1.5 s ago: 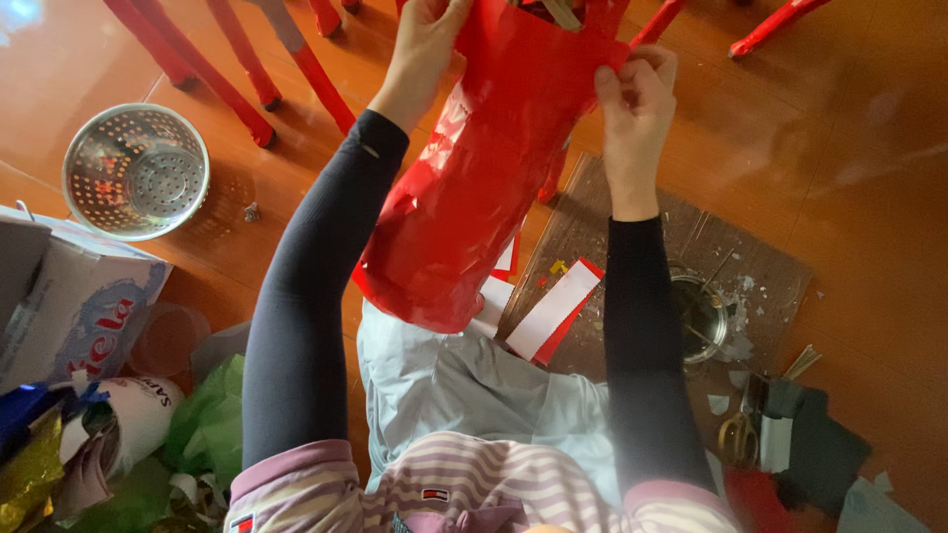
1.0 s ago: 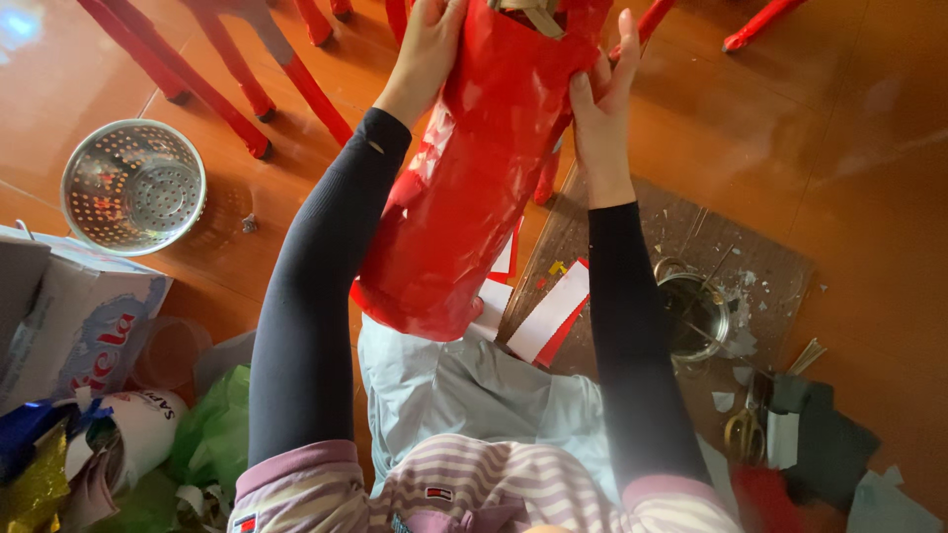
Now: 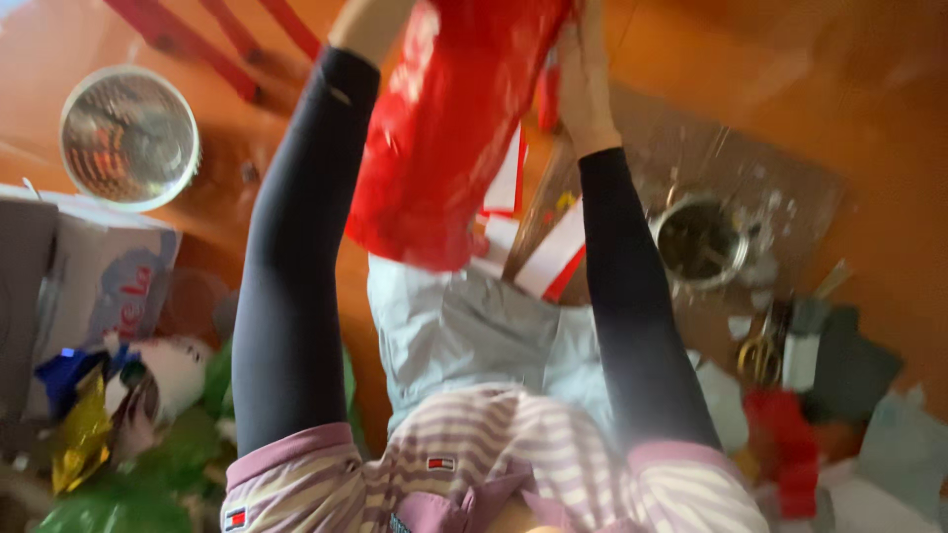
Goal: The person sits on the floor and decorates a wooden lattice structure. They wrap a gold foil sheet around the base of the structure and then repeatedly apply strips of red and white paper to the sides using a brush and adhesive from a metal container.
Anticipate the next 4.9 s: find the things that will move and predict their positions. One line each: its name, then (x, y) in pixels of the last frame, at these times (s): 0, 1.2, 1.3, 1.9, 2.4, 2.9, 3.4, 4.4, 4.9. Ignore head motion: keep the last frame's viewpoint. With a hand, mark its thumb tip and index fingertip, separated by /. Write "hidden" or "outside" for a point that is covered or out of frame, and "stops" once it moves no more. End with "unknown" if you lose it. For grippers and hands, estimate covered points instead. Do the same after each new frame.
thin wooden glue brush: (733, 252) (733, 252) (733, 252) (733, 252) (733, 252) (733, 252) (733, 252) (634, 251) (543, 269)
stack of short red and white paper strips: (507, 170) (503, 140) (505, 142) (590, 253) stops
red paper strip with white back: (499, 241) (499, 241) (499, 241) (499, 241) (499, 241) (527, 241) (558, 280) (544, 246) (526, 257)
left hand: (440, 27)/outside (506, 173)/(482, 161) (504, 170)/(488, 162) (590, 278)/(575, 239) (560, 269)/(557, 263) (527, 263)/(535, 248) (540, 294)/(542, 287) (529, 267)/(535, 239) (519, 267)/(523, 267)
right hand: (572, 38)/outside (748, 369)/(720, 333) (745, 370)/(717, 334) (735, 372)/(707, 337) (731, 368)/(706, 334) (572, 326)/(596, 292) (579, 281)/(573, 266) (626, 297)/(617, 291) (567, 301)/(562, 288)

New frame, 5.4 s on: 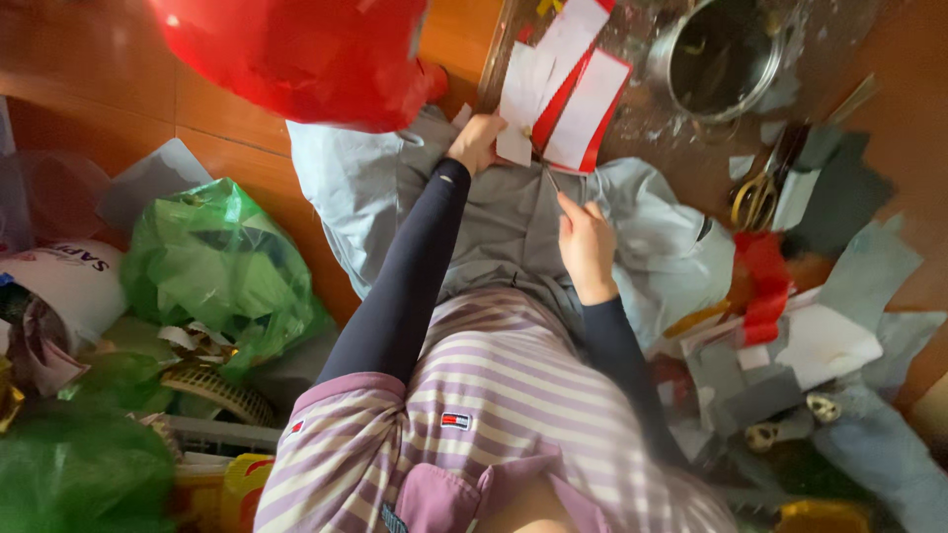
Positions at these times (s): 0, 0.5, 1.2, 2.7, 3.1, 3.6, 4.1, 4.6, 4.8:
thin wooden glue brush: (547, 172) (565, 202) (573, 111) (739, 133) stops
red paper strip with white back: (521, 101) (528, 104) (531, 104) (538, 103) (577, 103) (594, 138) (556, 30) outside outside
left hand: (507, 121)/(515, 122) (513, 121)/(523, 119) (512, 119)/(526, 119) (522, 104)/(537, 99) (550, 96)/(569, 92) (565, 168)/(585, 141) (500, 33)/(510, 19) outside outside
right hand: (564, 215)/(560, 194) (580, 242)/(577, 225) (579, 179)/(577, 145) (532, 153)/(524, 139) (597, 157)/(615, 136) (599, 161)/(610, 160) (556, 50)/(565, 16) unknown

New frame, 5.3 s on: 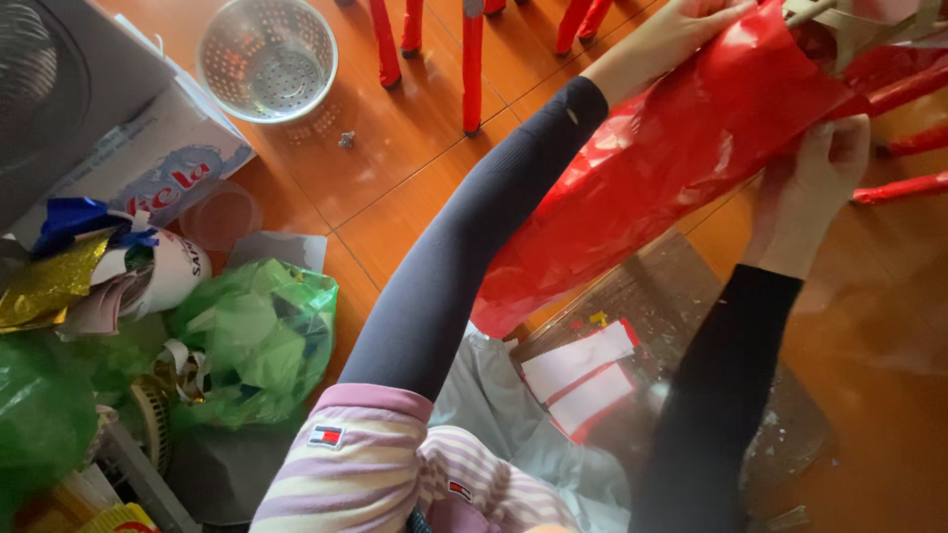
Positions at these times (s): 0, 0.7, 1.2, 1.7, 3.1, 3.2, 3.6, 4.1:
thin wooden glue brush: (723, 508) (723, 508) (723, 508) (723, 508) (669, 416) (675, 410) (652, 396) (610, 366)
red paper strip with white back: hidden hidden hidden hidden (622, 387) (620, 387) (599, 360) (597, 368)
left hand: (735, 9)/(748, 12) (737, 37)/(756, 41) (742, 42)/(749, 48) (741, 143)/(749, 137) (586, 384)/(593, 368) (579, 382)/(588, 368) (565, 368)/(565, 356) (565, 382)/(563, 371)
right hand: (822, 118)/(820, 130) (853, 130)/(842, 85) (787, 153)/(834, 125) (630, 316)/(662, 306) (652, 466)/(659, 450) (658, 459)/(653, 442) (652, 458)/(647, 441) (612, 423)/(619, 396)

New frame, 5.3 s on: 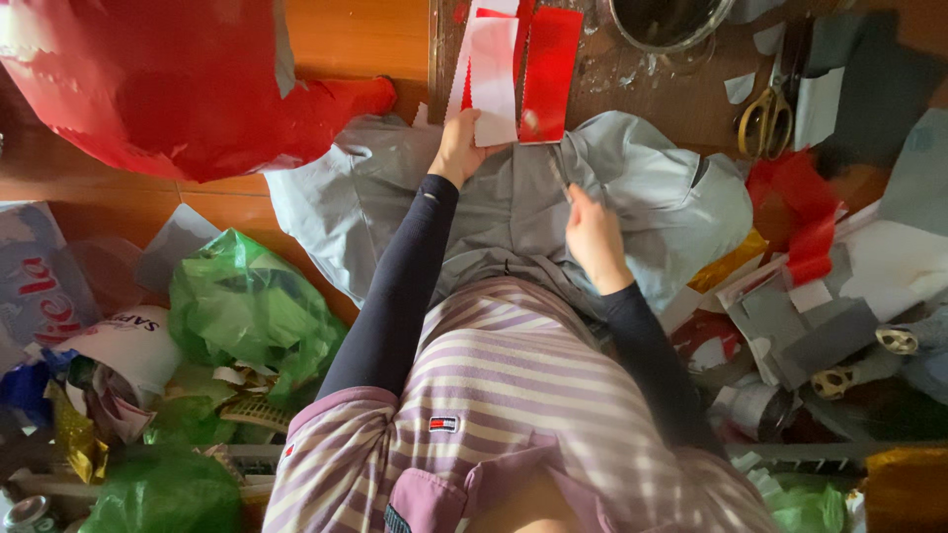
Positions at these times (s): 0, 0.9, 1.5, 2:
thin wooden glue brush: (560, 169) (504, 75) (663, 34) (684, 102)
red paper strip with white back: (493, 81) (492, 85) (497, 102) (583, 26)
right hand: (574, 202)/(569, 184) (536, 142)/(524, 106) (632, 100)/(637, 59) (606, 57)/(603, 43)

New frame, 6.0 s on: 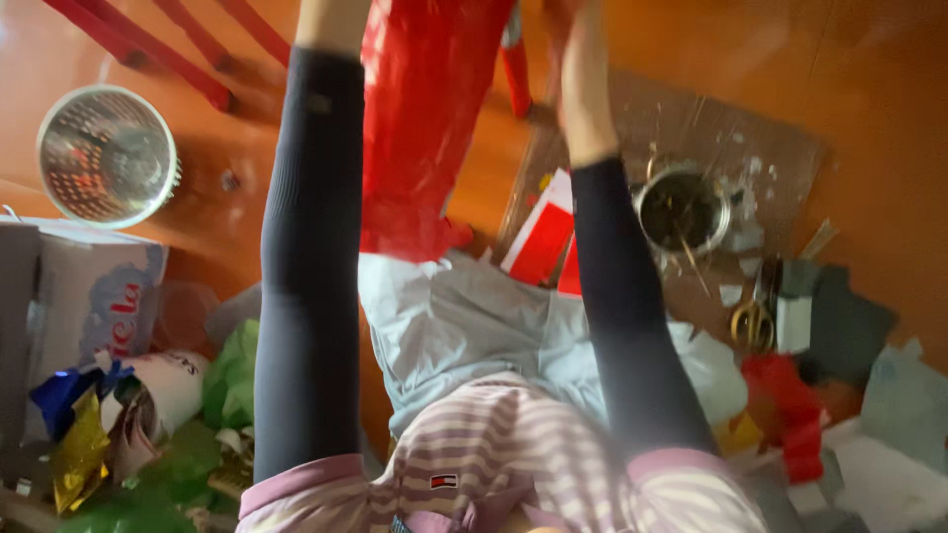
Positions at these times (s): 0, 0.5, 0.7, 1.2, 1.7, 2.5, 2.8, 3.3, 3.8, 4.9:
thin wooden glue brush: (690, 259) (690, 259) (690, 259) (690, 259) (690, 259) (690, 259) (690, 259) (690, 259) (693, 248) (559, 253)
red paper strip with white back: (542, 244) (542, 244) (542, 244) (542, 244) (551, 242) (545, 252) (565, 239) (555, 281) (555, 250) (542, 263)
left hand: (413, 11)/outside (544, 260)/(534, 242) (538, 269)/(519, 249) (528, 266)/(520, 251) (525, 267)/(528, 259) (523, 262)/(523, 258) (522, 270)/(527, 255) (545, 298)/(539, 247) (534, 277)/(540, 281) (529, 274)/(538, 268)

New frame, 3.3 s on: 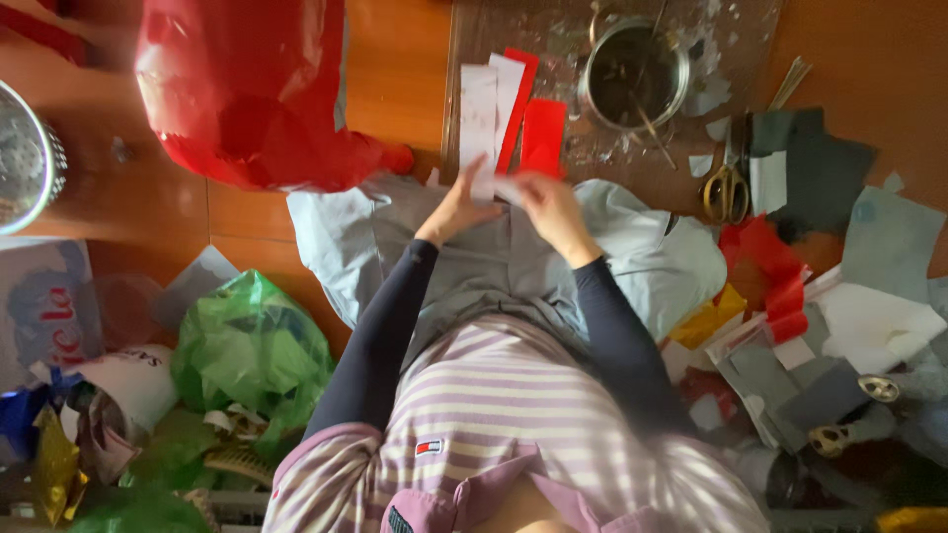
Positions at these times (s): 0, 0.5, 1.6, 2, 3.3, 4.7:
large red paper horse figure: (241, 74) (241, 74) (241, 74) (241, 74) (241, 74) (37, 257)
thin wooden glue brush: (653, 133) (646, 122) (502, 157) (517, 213) (662, 113) (660, 166)
red paper strip with white back: (507, 188) (503, 152) (493, 169) (496, 161) (517, 186) (500, 197)
left hand: (498, 209)/(480, 154) (483, 188)/(491, 191) (479, 186)/(487, 177) (482, 181)/(492, 173) (494, 196)/(508, 193) (274, 266)/(252, 255)
right hand: (522, 182)/(521, 174) (644, 155)/(651, 124) (544, 193)/(532, 176) (547, 256)/(539, 241) (655, 177)/(664, 146) (496, 205)/(493, 200)

